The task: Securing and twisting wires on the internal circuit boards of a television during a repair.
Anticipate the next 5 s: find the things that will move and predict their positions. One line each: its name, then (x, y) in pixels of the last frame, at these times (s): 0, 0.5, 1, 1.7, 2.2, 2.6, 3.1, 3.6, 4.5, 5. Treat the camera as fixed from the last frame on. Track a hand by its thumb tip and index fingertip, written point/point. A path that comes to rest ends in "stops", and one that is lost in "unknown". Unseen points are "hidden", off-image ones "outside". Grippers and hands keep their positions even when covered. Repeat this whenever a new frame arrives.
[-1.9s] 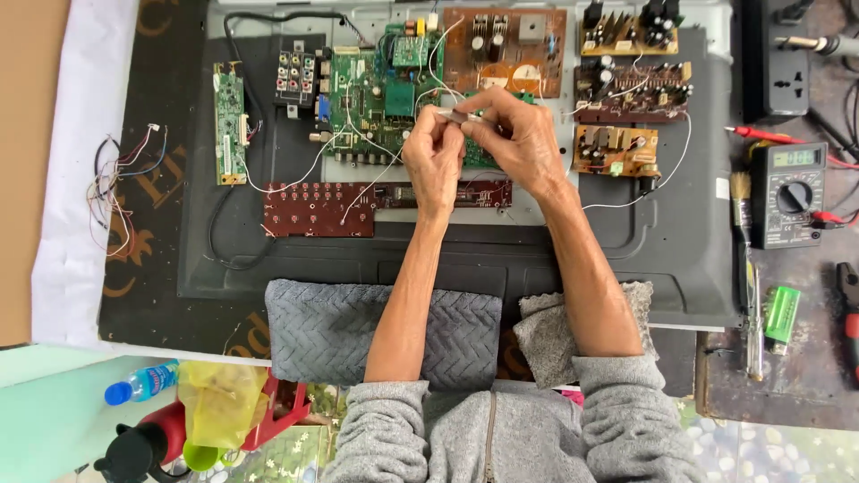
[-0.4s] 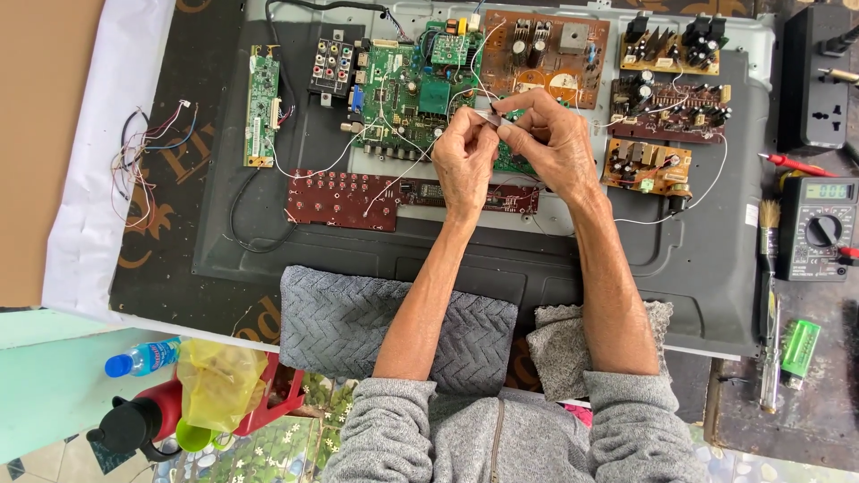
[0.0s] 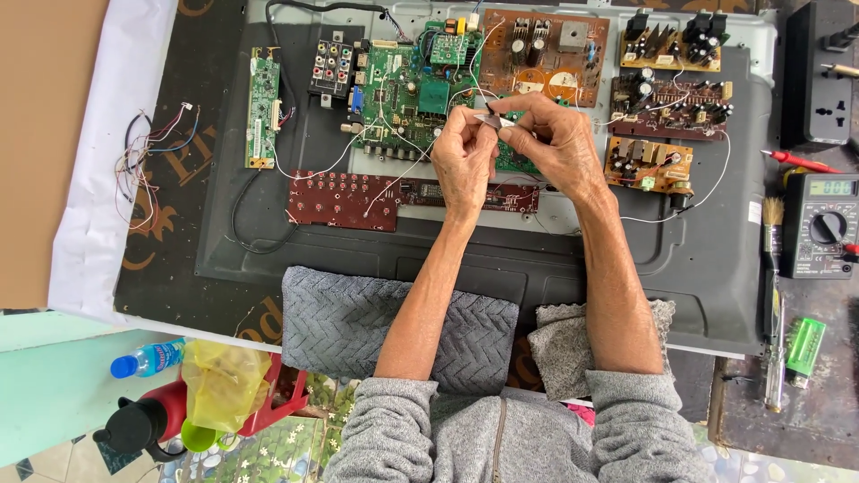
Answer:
left hand: (490, 126)/(492, 123) (488, 128)/(492, 126) (488, 131)/(492, 131) (489, 120)/(491, 127) (486, 119)/(487, 121) (484, 122)/(488, 120) (484, 124)/(488, 123) (488, 130)/(491, 134) (488, 127)/(488, 139) (489, 127)/(486, 144)

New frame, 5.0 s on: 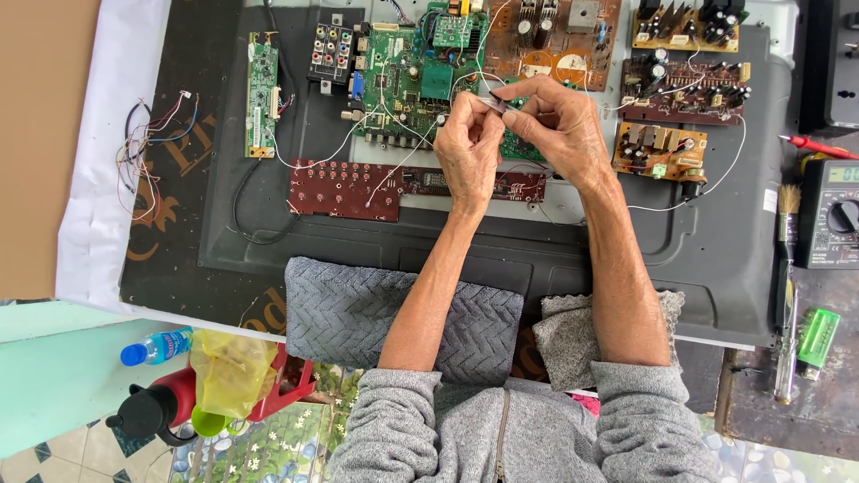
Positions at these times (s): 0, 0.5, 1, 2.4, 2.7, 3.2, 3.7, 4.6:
small metal knife: (498, 106) (499, 103) (505, 101) (522, 76) (531, 73) (540, 66) (838, 265) (826, 465)
thin black wire: (487, 99) (487, 97) (496, 95) (505, 100) (521, 102) (516, 87) (547, 110) (515, 89)
left hand: (495, 109)/(492, 128) (496, 110)/(492, 127) (499, 110)/(499, 125) (521, 121)/(520, 133) (521, 114)/(526, 115) (513, 111)/(523, 96) (519, 107)/(527, 102) (507, 119)/(509, 91)
right hand: (506, 114)/(498, 94) (505, 111)/(502, 99) (512, 105)/(508, 100) (566, 73)/(561, 68) (541, 77)/(535, 72) (553, 80)/(532, 76) outside/(848, 255) (823, 454)/(810, 449)

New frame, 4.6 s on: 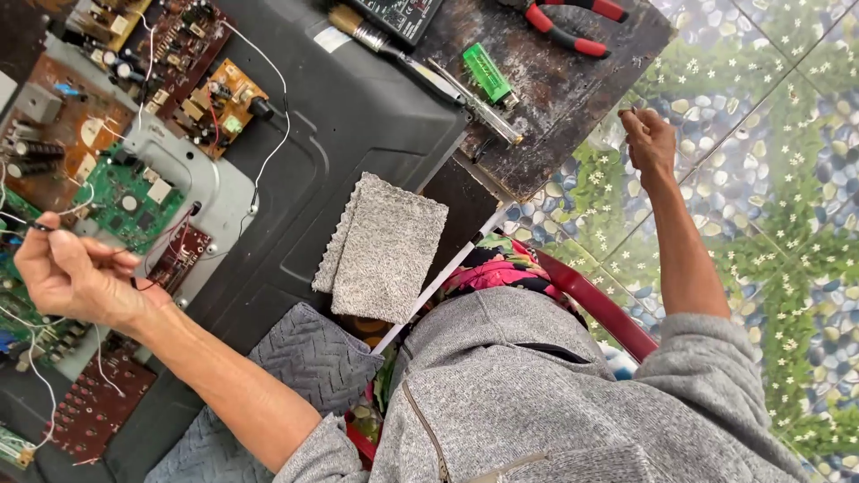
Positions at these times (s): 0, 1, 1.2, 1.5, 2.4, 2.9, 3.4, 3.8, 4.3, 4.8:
small metal knife: (635, 114) hidden hidden hidden (22, 255) (49, 251) (40, 254) (48, 252) (35, 243) (28, 245)
thin black wire: (38, 227) (14, 243) outside outside (30, 256) (40, 255) (30, 255) (35, 259) (13, 254) (9, 256)
left hand: (64, 251)/(49, 227) (36, 249)/(45, 237) (28, 259)/(38, 247) (34, 261)/(41, 255) (46, 260)/(37, 247) (52, 260)/(46, 250) (50, 262)/(44, 252) (48, 264)/(45, 255) (30, 260)/(29, 253) (32, 258)/(34, 256)
right hand: (625, 111)/(619, 116) (667, 97)/(657, 114) (709, 77)/(697, 81) (496, 38)/(477, 33) (23, 264)/(7, 252) (57, 252)/(30, 246) (55, 256)/(12, 249) (61, 252)/(23, 248) (45, 246)/(17, 241) (38, 247)/(13, 242)

